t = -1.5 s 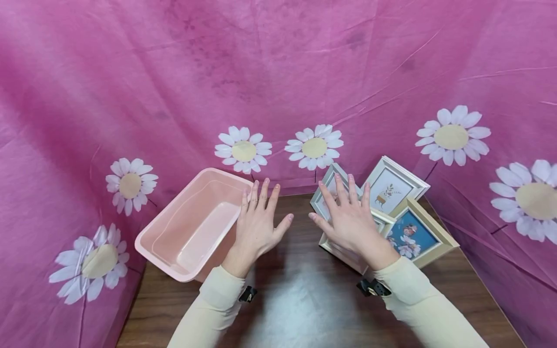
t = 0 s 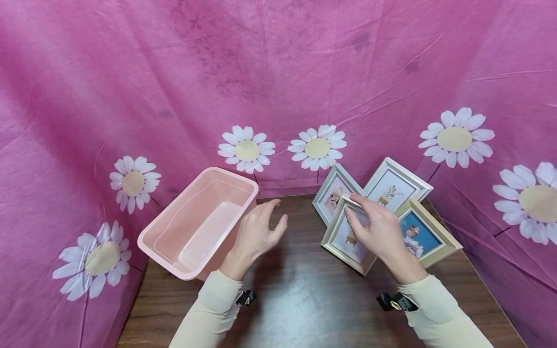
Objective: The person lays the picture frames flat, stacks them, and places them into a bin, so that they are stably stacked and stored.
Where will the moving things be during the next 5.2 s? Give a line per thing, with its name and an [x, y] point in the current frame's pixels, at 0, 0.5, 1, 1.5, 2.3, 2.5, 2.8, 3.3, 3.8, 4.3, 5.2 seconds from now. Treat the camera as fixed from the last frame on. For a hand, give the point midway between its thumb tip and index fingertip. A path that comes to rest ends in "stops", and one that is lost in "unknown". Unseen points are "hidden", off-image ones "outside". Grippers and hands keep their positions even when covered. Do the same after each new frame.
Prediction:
cream picture frame with deer print: [352, 237] [352, 237] [352, 237] [352, 237] [352, 237] [354, 234] [355, 232] [356, 232] [355, 233] [349, 235] [335, 242]
left hand: [290, 210] [296, 217] [305, 226] [318, 233] [328, 241] [330, 242] [332, 245] [333, 243] [331, 244] [326, 247] [316, 244]
right hand: [358, 204] [377, 208] [392, 212] [402, 216] [405, 222] [406, 223] [405, 223] [404, 223] [405, 226] [402, 226] [388, 228]

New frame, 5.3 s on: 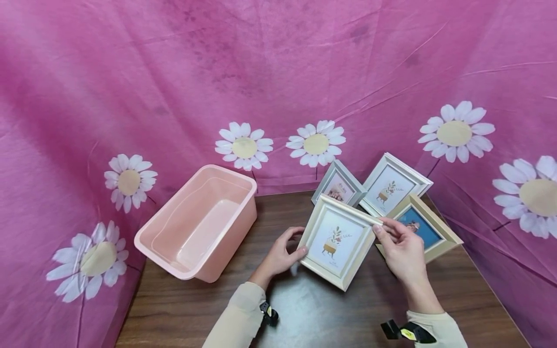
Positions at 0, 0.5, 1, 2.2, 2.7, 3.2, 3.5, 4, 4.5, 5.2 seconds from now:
cream picture frame with deer print: [334, 242] [329, 244] [326, 246] [325, 244] [324, 243] [319, 240] [317, 239] [314, 239] stops
left hand: [315, 241] [312, 241] [311, 243] [299, 257] [292, 263] [284, 259] [281, 257] [276, 251] [271, 242] [275, 231]
right hand: [387, 225] [380, 226] [377, 227] [377, 225] [375, 225] [374, 223] [374, 224] [373, 231] [367, 244] [365, 252]

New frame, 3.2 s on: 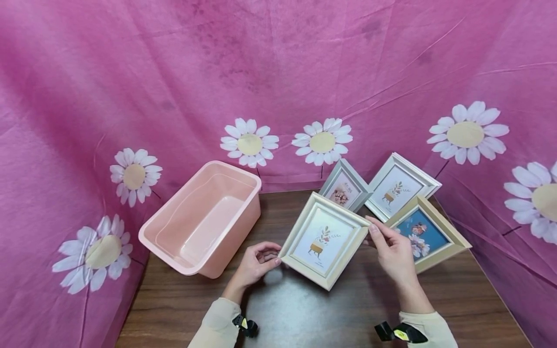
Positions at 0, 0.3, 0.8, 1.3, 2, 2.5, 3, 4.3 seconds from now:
cream picture frame with deer print: [323, 240] [321, 239] [318, 239] [313, 240] [314, 241] [312, 244] [311, 245] [308, 248]
left hand: [288, 258] [284, 256] [279, 249] [275, 240] [278, 230] [278, 228] [281, 230] [282, 230]
right hand: [380, 224] [380, 226] [379, 232] [372, 245] [370, 253] [362, 261] [359, 264] [353, 269]

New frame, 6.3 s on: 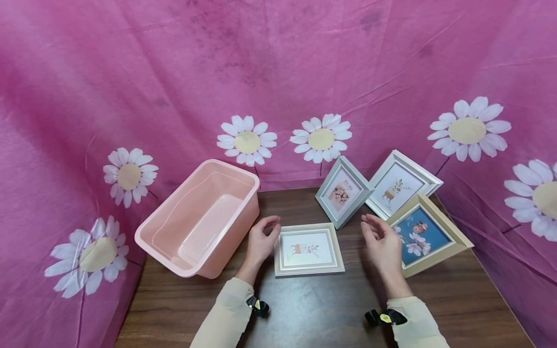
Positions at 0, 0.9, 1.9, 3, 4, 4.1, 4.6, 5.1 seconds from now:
grey-green picture frame with bouquet print: [343, 191] [343, 191] [343, 192] [352, 187] [344, 195] [344, 196] [342, 202] [336, 208]
left hand: [287, 223] [302, 219] [305, 219] [304, 218] [305, 213] stops
right hand: [375, 220] [386, 194] [381, 188] [396, 181] [397, 183] [397, 183] [396, 184] [389, 186]

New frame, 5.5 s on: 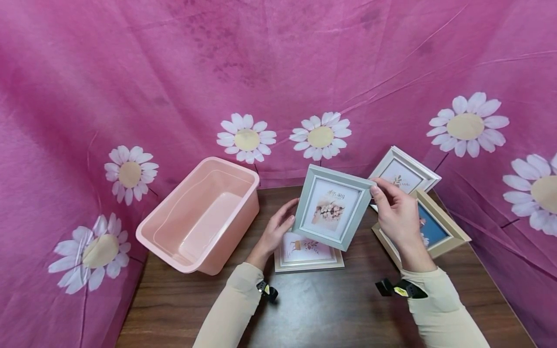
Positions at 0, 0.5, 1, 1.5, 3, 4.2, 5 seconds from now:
grey-green picture frame with bouquet print: [332, 208] [330, 210] [330, 210] [332, 207] [320, 211] [311, 219] [306, 225]
left hand: [303, 209] [303, 213] [303, 215] [303, 225] [284, 230] [274, 219] [273, 217]
right hand: [382, 184] [381, 184] [380, 183] [383, 184] [376, 194] [367, 221] [359, 238]

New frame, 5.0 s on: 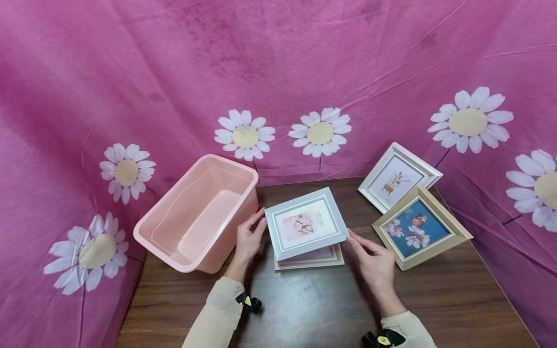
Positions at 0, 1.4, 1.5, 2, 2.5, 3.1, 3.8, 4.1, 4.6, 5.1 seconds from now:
grey-green picture frame with bouquet print: [305, 223] [304, 235] [304, 236] stops
left hand: [272, 215] [276, 221] [276, 221] [277, 223] [278, 223] [279, 224] [275, 221] [274, 220] [279, 220] [290, 222]
right hand: [360, 237] [354, 257] [353, 257] [351, 259] [351, 260] [351, 261] [358, 256] [366, 253] [380, 245] [398, 241]

